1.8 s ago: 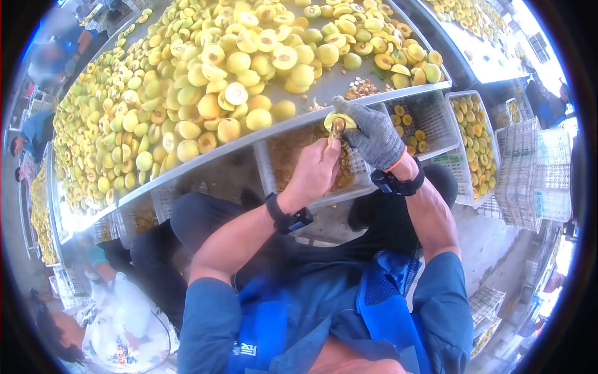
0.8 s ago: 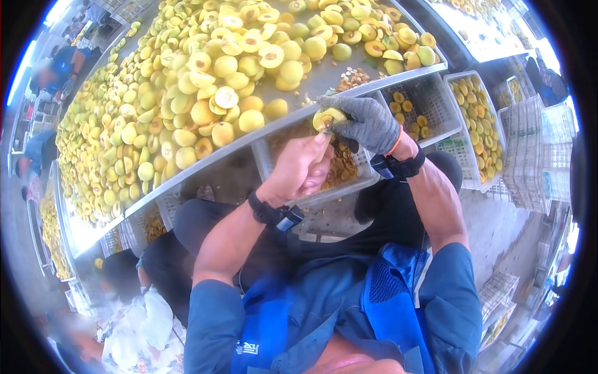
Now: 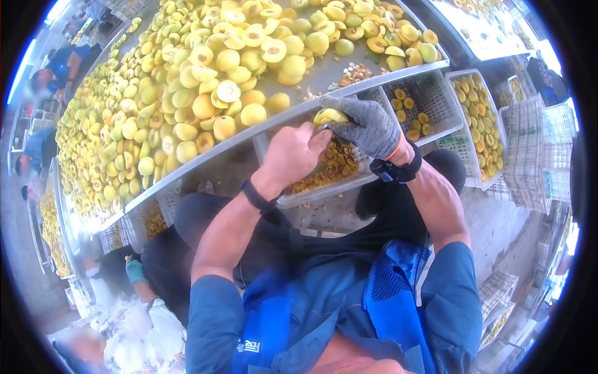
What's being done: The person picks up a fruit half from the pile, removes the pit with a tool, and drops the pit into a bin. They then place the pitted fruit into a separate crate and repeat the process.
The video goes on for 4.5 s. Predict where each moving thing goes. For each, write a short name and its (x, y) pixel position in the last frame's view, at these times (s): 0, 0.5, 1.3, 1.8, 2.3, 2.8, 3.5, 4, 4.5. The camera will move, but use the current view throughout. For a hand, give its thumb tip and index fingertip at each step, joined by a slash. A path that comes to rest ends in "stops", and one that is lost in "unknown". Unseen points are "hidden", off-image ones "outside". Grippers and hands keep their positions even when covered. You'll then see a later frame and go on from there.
wooden-handled pitting tool: (320, 134) (323, 136) (320, 133) (324, 133) (307, 142) (322, 143) (319, 140) (323, 127) (319, 120)
yellow peach half: (330, 118) (333, 126) (327, 120) (330, 115) (409, 102) hidden hidden hidden hidden
yellow peach half: (377, 45) (377, 45) (377, 45) (377, 45) (377, 45) (376, 44) (362, 46) (334, 103) (326, 104)
left hand: (328, 135)/(312, 143) (333, 147)/(319, 147) (327, 131)/(316, 156) (325, 133)/(320, 155) (310, 144)/(297, 150) (323, 149)/(310, 149) (323, 148)/(314, 145) (326, 135)/(325, 140) (323, 127)/(322, 140)
right hand: (335, 128)/(327, 104) (341, 133)/(327, 112) (335, 127)/(326, 107) (337, 127)/(328, 104) (410, 107)/(408, 90) (382, 41)/(383, 38) (360, 53)/(360, 40) (337, 110)/(330, 86) (334, 112)/(326, 83)

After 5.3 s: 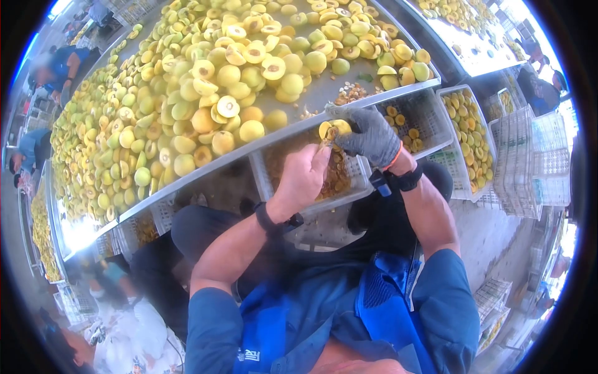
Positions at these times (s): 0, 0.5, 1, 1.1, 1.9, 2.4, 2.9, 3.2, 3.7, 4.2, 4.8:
wooden-handled pitting tool: (326, 143) (331, 151) (333, 157) (333, 158) (332, 162) (324, 169) (312, 157) (320, 161) (315, 139) (314, 137) (321, 140)
yellow peach half: (335, 130) (340, 139) (345, 139) (346, 140) (341, 143) (354, 134) hidden hidden hidden hidden hidden
yellow peach half: (387, 70) (387, 70) (387, 70) (387, 70) (387, 70) (387, 70) (387, 70) (381, 69) (338, 93) (324, 119) (329, 123)
left hand: (329, 149)/(324, 165) (332, 159)/(324, 173) (332, 157)/(331, 177) (331, 156)/(332, 178) (331, 160)/(330, 181) (321, 166)/(317, 186) (317, 162)/(300, 165) (325, 169)/(308, 169) (321, 145)/(320, 156) (322, 143)/(316, 150) (327, 146)/(319, 161)
right hand: (337, 139)/(334, 116) (340, 144)/(333, 123) (345, 145)/(334, 125) (347, 148)/(334, 130) (341, 152)/(334, 132) (350, 147)/(342, 123) (410, 92)/(412, 80) (384, 65)/(380, 62) (343, 104)/(340, 79) (330, 128)/(333, 103) (335, 128)/(332, 105)

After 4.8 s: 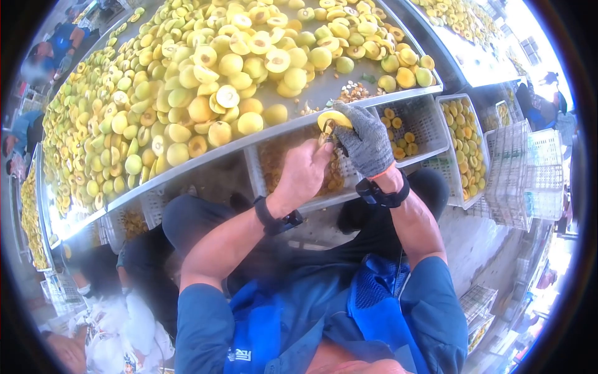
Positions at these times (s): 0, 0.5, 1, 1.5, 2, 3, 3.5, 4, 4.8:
yellow peach half: (335, 121) (341, 126) (345, 129) (344, 133) (342, 131) (342, 132) (336, 133) (334, 127) (325, 129)
left hand: (331, 144)/(320, 159) (333, 148)/(326, 165) (333, 152)/(322, 162) (336, 156)/(323, 169) (331, 152)/(319, 161) (333, 153)/(322, 159) (333, 152)/(319, 162) (329, 151)/(318, 158) (333, 147)/(328, 157)
right hand: (340, 127)/(339, 103) (342, 129)/(340, 111) (347, 132)/(341, 114) (347, 138)/(339, 118) (346, 135)/(342, 109) (348, 136)/(342, 111) (343, 135)/(339, 111) (335, 132)/(338, 114) (335, 130)/(339, 107)

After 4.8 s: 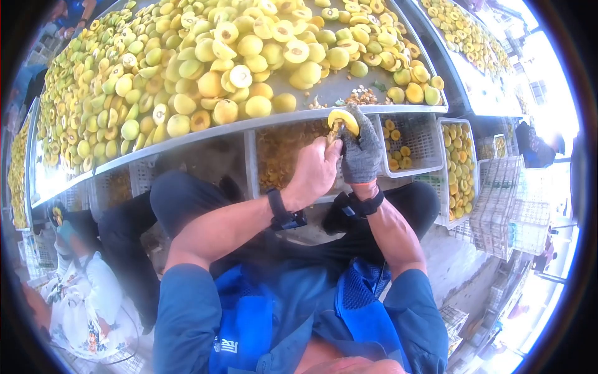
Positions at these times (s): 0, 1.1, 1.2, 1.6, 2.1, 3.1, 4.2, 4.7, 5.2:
wooden-handled pitting tool: (333, 137) (334, 139) (333, 138) (336, 140) (338, 142) (336, 139) (323, 157) (335, 141) (337, 137)
yellow peach half: (343, 122) (349, 127) (348, 126) (346, 126) (347, 129) (359, 113) hidden hidden hidden
greenish-yellow peach half: (395, 95) (395, 95) (395, 95) (395, 95) (395, 95) (395, 95) (393, 84) (358, 123) (348, 126)
left hand: (340, 143)/(332, 153) (335, 151)/(329, 143) (337, 149)/(332, 145) (340, 149)/(329, 154) (343, 146)/(333, 160) (335, 140)/(331, 163) (326, 167)/(308, 164) (338, 149)/(331, 157) (340, 145)/(334, 163)
right hand: (345, 127)/(352, 106) (346, 134)/(361, 106) (347, 134)/(361, 104) (346, 132)/(353, 101) (349, 137)/(355, 104) (361, 119)/(368, 91) (394, 87)/(395, 77) (356, 135)/(358, 108) (356, 129)/(350, 106)

